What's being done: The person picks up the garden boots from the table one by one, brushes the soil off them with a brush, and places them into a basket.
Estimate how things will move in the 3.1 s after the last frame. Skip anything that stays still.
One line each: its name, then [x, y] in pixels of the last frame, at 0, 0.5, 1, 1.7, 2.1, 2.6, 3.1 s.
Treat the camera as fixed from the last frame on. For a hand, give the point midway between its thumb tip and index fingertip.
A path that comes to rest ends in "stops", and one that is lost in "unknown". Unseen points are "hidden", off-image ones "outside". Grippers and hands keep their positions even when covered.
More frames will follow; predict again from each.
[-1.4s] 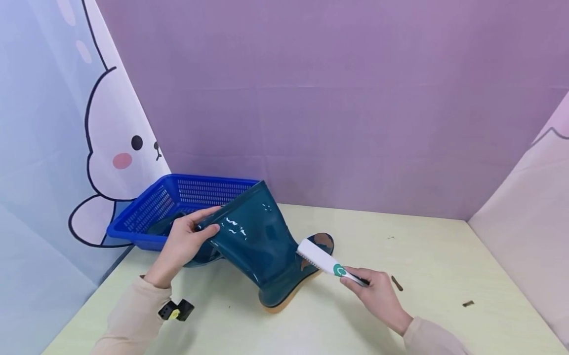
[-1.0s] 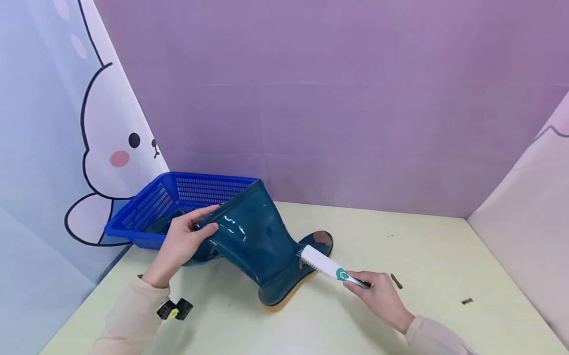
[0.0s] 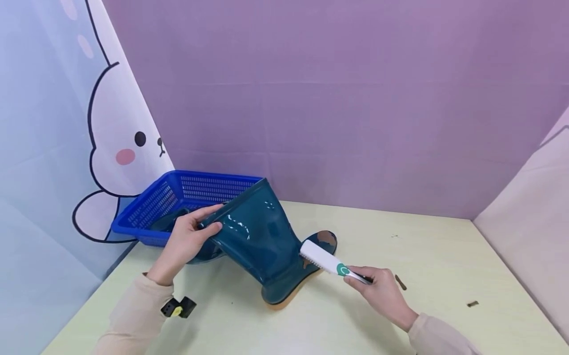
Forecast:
white and green brush: [332, 263] [336, 269] [344, 272] [329, 264] [339, 270] [345, 264] [336, 268]
right hand: [344, 276] [349, 281] [356, 284] [341, 278] [351, 281] [356, 278] [347, 279]

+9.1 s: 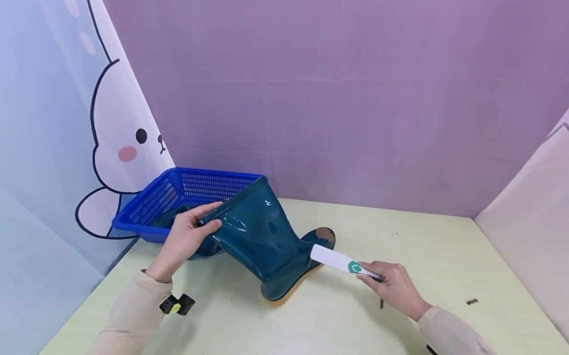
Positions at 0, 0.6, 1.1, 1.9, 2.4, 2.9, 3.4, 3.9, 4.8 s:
teal rubber boot: [267, 242] [270, 242] [270, 241] [270, 241] [270, 240] [271, 240] [271, 239] [271, 240] [282, 238]
white and green brush: [343, 262] [347, 264] [351, 262] [350, 264] [347, 258] [351, 260] [357, 258] [359, 260] [395, 267]
left hand: [220, 211] [222, 212] [223, 212] [223, 211] [223, 210] [223, 210] [223, 210] [224, 209] [247, 192]
right hand: [358, 274] [361, 274] [364, 272] [364, 274] [361, 269] [365, 270] [370, 270] [373, 271] [410, 281]

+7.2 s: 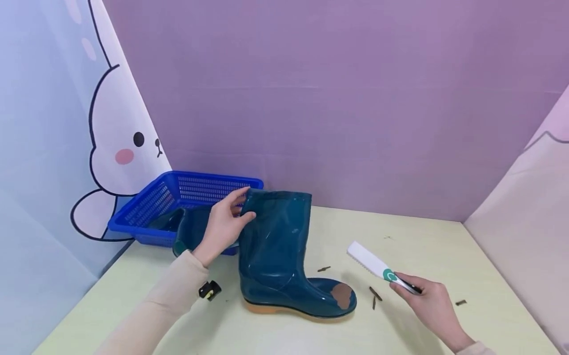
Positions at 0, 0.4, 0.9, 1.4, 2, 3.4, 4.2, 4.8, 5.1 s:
white and green brush: [380, 268] [377, 290] [347, 290] [354, 295] [366, 298] [348, 287] [363, 286] [375, 289] [379, 284]
left hand: [249, 200] [237, 208] [236, 214] unknown
right hand: [392, 281] [389, 303] [360, 301] [368, 304] [381, 307] [361, 294] [378, 294] [390, 298] [390, 294]

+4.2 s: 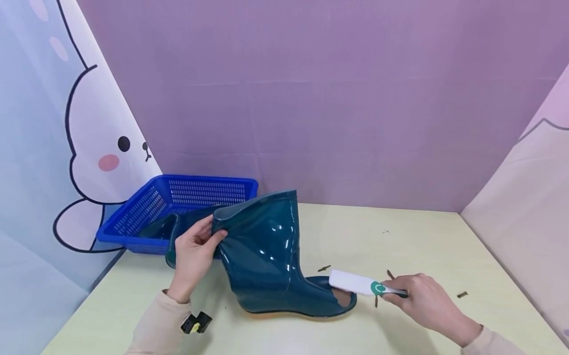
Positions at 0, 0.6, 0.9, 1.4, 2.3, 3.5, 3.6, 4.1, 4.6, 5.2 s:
white and green brush: [365, 286] [378, 288] [382, 283] [346, 301] [372, 295] [379, 291] [374, 289] [359, 292] [368, 295] [374, 295]
right hand: [381, 294] [394, 297] [394, 293] [360, 315] [383, 311] [391, 303] [387, 301] [371, 302] [381, 304] [389, 304]

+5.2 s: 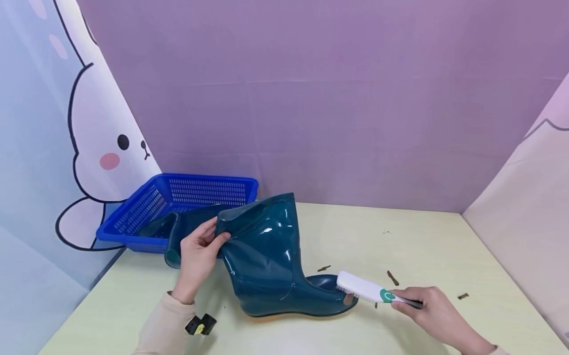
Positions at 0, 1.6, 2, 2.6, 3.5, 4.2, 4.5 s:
white and green brush: [374, 292] [394, 298] [401, 297] [363, 286] [387, 295] [399, 298] [390, 296]
right hand: [389, 301] [409, 309] [417, 307] [378, 295] [402, 303] [413, 307] [404, 306]

